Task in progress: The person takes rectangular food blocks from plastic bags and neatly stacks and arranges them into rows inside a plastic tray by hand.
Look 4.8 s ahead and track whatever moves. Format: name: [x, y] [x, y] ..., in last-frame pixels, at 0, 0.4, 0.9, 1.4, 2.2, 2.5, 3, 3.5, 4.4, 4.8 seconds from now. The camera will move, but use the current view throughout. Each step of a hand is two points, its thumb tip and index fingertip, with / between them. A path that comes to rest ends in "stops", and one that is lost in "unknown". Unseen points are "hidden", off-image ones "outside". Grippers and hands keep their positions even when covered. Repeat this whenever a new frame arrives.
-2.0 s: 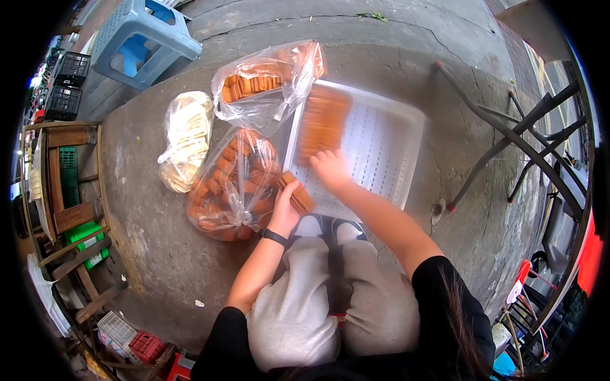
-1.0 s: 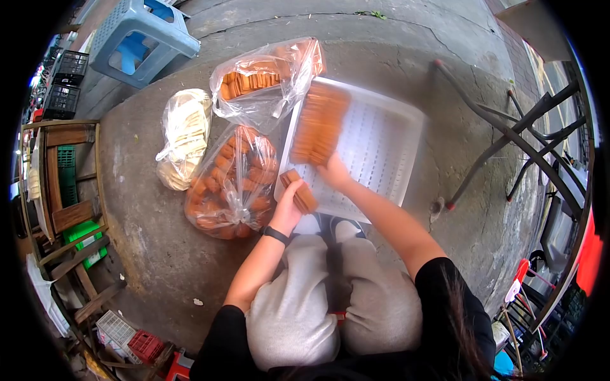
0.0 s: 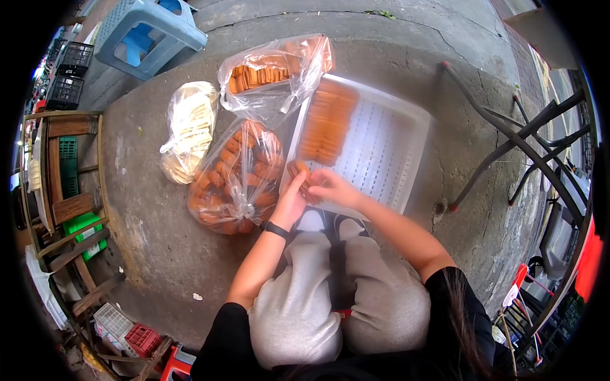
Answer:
stack of brown tofu slices: [303, 181] [303, 183] [300, 187] [302, 189] [304, 183] [306, 183] [293, 190] [300, 189] [315, 171] [310, 169]
left hand: [300, 172]/[307, 169] [303, 178]/[306, 169] [297, 176]/[301, 171] [299, 179]/[305, 175] [298, 173]/[308, 172] [296, 177]/[306, 174] [289, 178]/[294, 174] [297, 182]/[299, 176] [301, 182]/[299, 176] [303, 183]/[303, 177]
right hand: [310, 191]/[312, 180] [314, 180]/[313, 172] [317, 172]/[318, 167] [315, 159]/[322, 155] [309, 185]/[308, 180] [313, 177]/[313, 177] [318, 175]/[320, 173] [316, 162]/[320, 159] [327, 181]/[324, 176] [324, 176]/[323, 171]

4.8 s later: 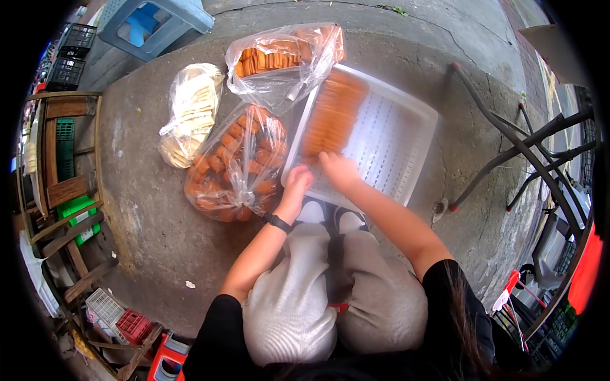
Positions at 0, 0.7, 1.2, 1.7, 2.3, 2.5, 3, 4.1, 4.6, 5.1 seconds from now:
small stack of brown tofu slices: hidden hidden hidden hidden hidden hidden [276, 99] [313, 162] [319, 158] [323, 159]
left hand: [306, 173]/[307, 167] [311, 163]/[300, 156] [282, 83]/[287, 81] [309, 49]/[297, 45] [330, 47]/[319, 39] [316, 49]/[309, 39] [279, 100]/[270, 90] [305, 163]/[303, 162] [312, 145]/[310, 144] [288, 72]/[290, 70]
right hand: [329, 168]/[328, 162] [326, 166]/[335, 159] [353, 160]/[356, 160] [378, 160]/[378, 162] [379, 158]/[378, 160] [379, 159]/[378, 161] [368, 153]/[367, 151] [326, 169]/[330, 167] [327, 167]/[335, 160] [349, 158]/[356, 156]

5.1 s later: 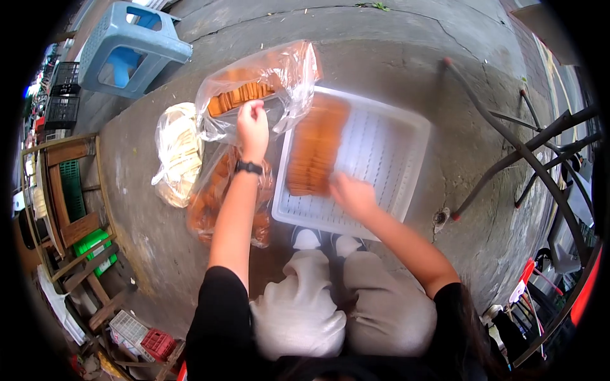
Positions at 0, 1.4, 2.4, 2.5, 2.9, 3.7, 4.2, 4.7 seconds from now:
stack of brown tofu slices: hidden hidden [298, 186] [292, 185] [300, 212] [282, 225] [285, 224] [287, 224]
left hand: [259, 107]/[261, 105] [310, 60]/[292, 58] [306, 195]/[296, 186] [309, 204]/[297, 194] [299, 216]/[293, 206] [276, 220]/[278, 215] [281, 220]/[282, 215] [283, 220]/[286, 215]
right hand: [333, 188]/[341, 185] [355, 191]/[355, 188] [296, 196]/[306, 171] [294, 199]/[303, 177] [311, 203]/[310, 202] [302, 216]/[303, 212] [300, 199]/[304, 189] [313, 197]/[327, 187]

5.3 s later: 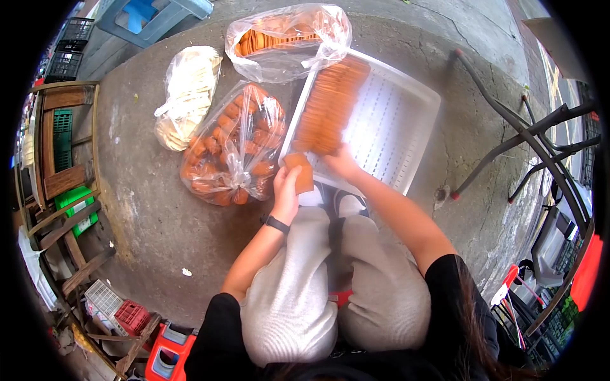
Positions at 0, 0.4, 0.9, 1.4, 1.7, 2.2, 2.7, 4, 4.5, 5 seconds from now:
stack of brown tofu slices: [298, 171] [298, 167] [298, 162] [306, 162] [305, 157] [311, 151] stops
thick stack of brown tofu slices: hidden hidden hidden hidden hidden hidden hidden hidden [242, 45] [228, 46]
right hand: [323, 156]/[334, 150] [324, 156]/[334, 153] [317, 160]/[328, 160] [317, 172]/[317, 164] [315, 165]/[318, 157] [322, 160]/[333, 155] [329, 155]/[343, 154] [348, 144]/[348, 148] [348, 146]/[349, 149] [351, 143]/[353, 147]

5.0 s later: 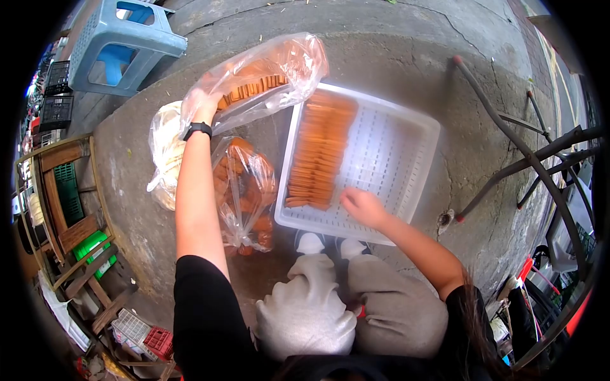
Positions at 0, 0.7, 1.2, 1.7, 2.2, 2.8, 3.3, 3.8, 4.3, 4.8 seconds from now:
thick stack of brown tofu slices: [202, 102] [313, 207] [289, 264] [286, 254] [286, 251] [278, 244] [285, 241] stops
left hand: [220, 92]/[209, 94] [321, 227]/[309, 206] [290, 263]/[299, 237] [283, 249]/[296, 233] [290, 249]/[292, 233] [276, 239]/[281, 233] [283, 236]/[289, 232] stops
right hand: [343, 198]/[346, 200] [320, 226]/[340, 188] [299, 271]/[303, 236] [290, 264]/[296, 245] [297, 255]/[298, 244] [321, 220]/[320, 217] [310, 219]/[310, 213] [317, 218]/[317, 214] [312, 215]/[310, 209] [317, 210]/[330, 197]

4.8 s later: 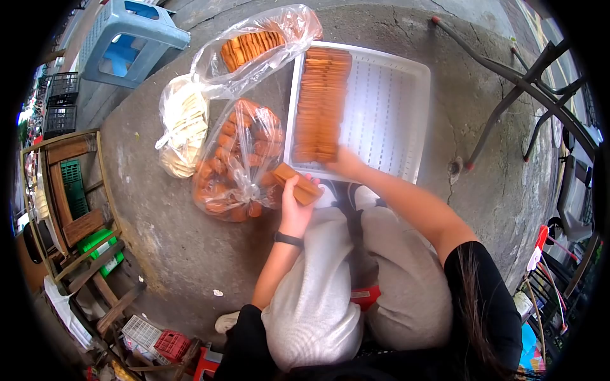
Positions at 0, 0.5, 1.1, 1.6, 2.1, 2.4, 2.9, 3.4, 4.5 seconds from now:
thick stack of brown tofu slices: [297, 184] [299, 181] [288, 187] [293, 188] [295, 177] [297, 176] [297, 177] [283, 187] [290, 188]
left hand: [295, 177]/[300, 175] [301, 174]/[307, 171] [285, 175]/[289, 175] [291, 179]/[295, 177] [294, 175]/[305, 170] [296, 176]/[303, 170] [296, 177]/[302, 171] [279, 178]/[286, 171] [289, 179]/[295, 175]
right hand: [325, 163]/[337, 151] [313, 186]/[320, 174] [324, 173]/[328, 167] [319, 165]/[317, 161] [301, 194]/[305, 179] [307, 185]/[309, 178] [308, 185]/[307, 178] [330, 167]/[327, 162] [321, 168]/[320, 163]

